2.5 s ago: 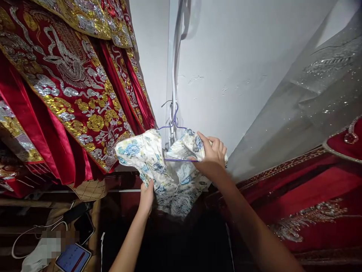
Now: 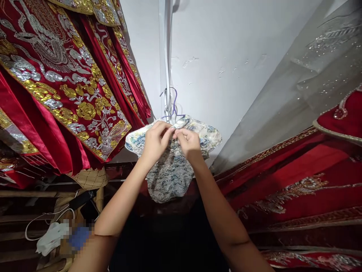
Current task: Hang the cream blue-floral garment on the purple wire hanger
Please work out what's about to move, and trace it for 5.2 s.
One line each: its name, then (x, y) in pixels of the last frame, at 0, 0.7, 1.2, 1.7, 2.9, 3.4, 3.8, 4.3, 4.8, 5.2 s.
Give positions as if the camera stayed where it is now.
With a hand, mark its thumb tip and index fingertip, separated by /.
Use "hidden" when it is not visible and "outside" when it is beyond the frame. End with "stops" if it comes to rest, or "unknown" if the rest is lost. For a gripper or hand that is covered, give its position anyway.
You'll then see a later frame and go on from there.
cream blue-floral garment: (171, 157) (171, 167) (170, 185) (163, 176) (165, 168) (180, 164) (185, 157) (169, 205) (157, 175) (169, 158)
purple wire hanger: (172, 116) (172, 116) (172, 116) (172, 116) (179, 129) (174, 124) (174, 116) (160, 157) (138, 139) (162, 109)
left hand: (173, 128)/(174, 129) (152, 153)/(154, 157) (171, 172)/(174, 176) (132, 164)/(133, 167) (141, 131)/(144, 133) (144, 126)/(148, 124) (147, 124)/(149, 121) (167, 156)/(168, 161) (124, 130)/(126, 126) (150, 152)/(147, 148)
right hand: (176, 133)/(174, 140) (179, 169)/(179, 179) (174, 163)/(171, 164) (187, 149)/(179, 143) (191, 159)/(181, 153) (215, 140)/(214, 139) unknown

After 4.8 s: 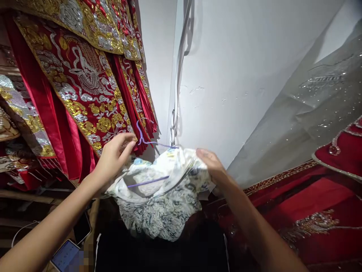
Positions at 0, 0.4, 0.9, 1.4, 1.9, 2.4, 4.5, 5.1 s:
cream blue-floral garment: (159, 193) (172, 176) (176, 173) (163, 166) (162, 170) (173, 168) (163, 202) (164, 197)
purple wire hanger: (145, 155) (169, 129) (172, 140) stops
left hand: (134, 146)/(136, 142) (154, 168)/(152, 164) (163, 166)/(160, 167) (161, 189)/(159, 190) (164, 195)/(164, 187) (170, 198)/(170, 200) (165, 178)/(166, 173) (141, 194)/(140, 200)
right hand: (196, 152)/(194, 159) (214, 131)/(209, 135) (219, 155)/(212, 156) (168, 187)/(166, 197) (169, 189)/(170, 203) (172, 186)/(169, 196) unknown

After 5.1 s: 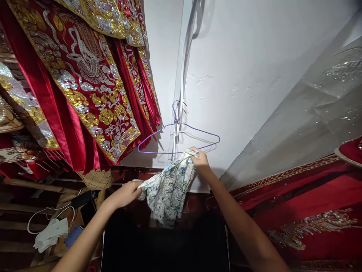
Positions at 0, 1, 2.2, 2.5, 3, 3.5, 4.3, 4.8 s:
cream blue-floral garment: (169, 189) (175, 181) (177, 171) (180, 166) (179, 219) (177, 177) (167, 167) (169, 167)
purple wire hanger: (178, 136) (183, 136) (176, 130) (169, 123) (179, 184) (197, 144) (180, 134) (184, 131)
left hand: (145, 186)/(144, 191) (154, 138)/(159, 134) (155, 132)/(152, 127) (156, 127)/(155, 124) (190, 176)/(190, 174) (151, 161)/(160, 161) (150, 178)/(150, 175) (158, 183)/(156, 177)
right hand: (190, 157)/(186, 154) (205, 157)/(208, 139) unknown

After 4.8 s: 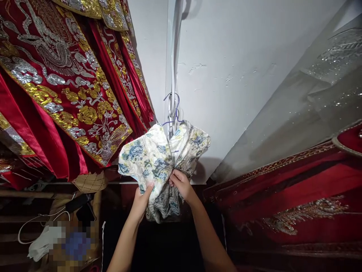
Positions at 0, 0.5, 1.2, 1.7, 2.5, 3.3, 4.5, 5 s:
cream blue-floral garment: (164, 165) (166, 167) (179, 158) (179, 162) (172, 159) (171, 195) (169, 172) (184, 171)
purple wire hanger: (175, 128) (175, 128) (175, 128) (175, 128) (175, 128) (175, 128) (184, 137) (174, 129)
left hand: (153, 182)/(151, 176) (159, 186)/(159, 179) (173, 190)/(177, 190) (180, 173)/(181, 168) (136, 156)/(138, 158) (166, 177)/(171, 176) (149, 137)/(155, 131) (145, 131)/(142, 127)

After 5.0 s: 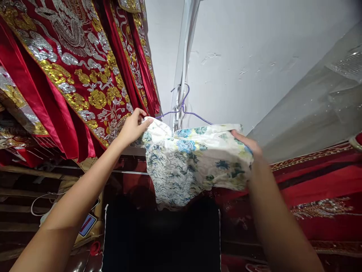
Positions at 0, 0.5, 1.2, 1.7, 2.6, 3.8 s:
cream blue-floral garment: (187, 162) (177, 166) (160, 172) (174, 158) (175, 148) (181, 153)
purple wire hanger: (181, 119) (182, 121) (153, 133) (163, 126) (178, 115) (178, 115)
left hand: (152, 121)/(149, 117) (169, 123)/(172, 120) (141, 123)/(144, 120) (160, 148)/(158, 140) (176, 175)/(180, 176) (179, 121)/(168, 117)

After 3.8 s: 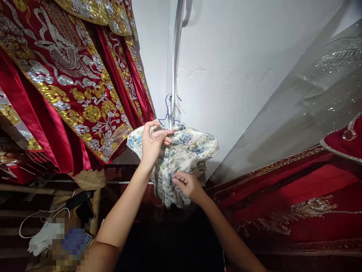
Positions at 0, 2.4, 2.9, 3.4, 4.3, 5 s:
cream blue-floral garment: (174, 160) (166, 178) (159, 188) (161, 202) (161, 170) (174, 169)
purple wire hanger: (169, 123) (173, 129) (168, 128) (168, 128) (173, 131) (169, 127)
left hand: (170, 131)/(159, 127) (153, 130)/(152, 128) (150, 163)/(151, 166) (164, 178)/(169, 166) (138, 147)/(139, 149) (141, 128)/(141, 127)
right hand: (174, 180)/(173, 178) (187, 190)/(189, 192) (177, 177)/(174, 180) unknown

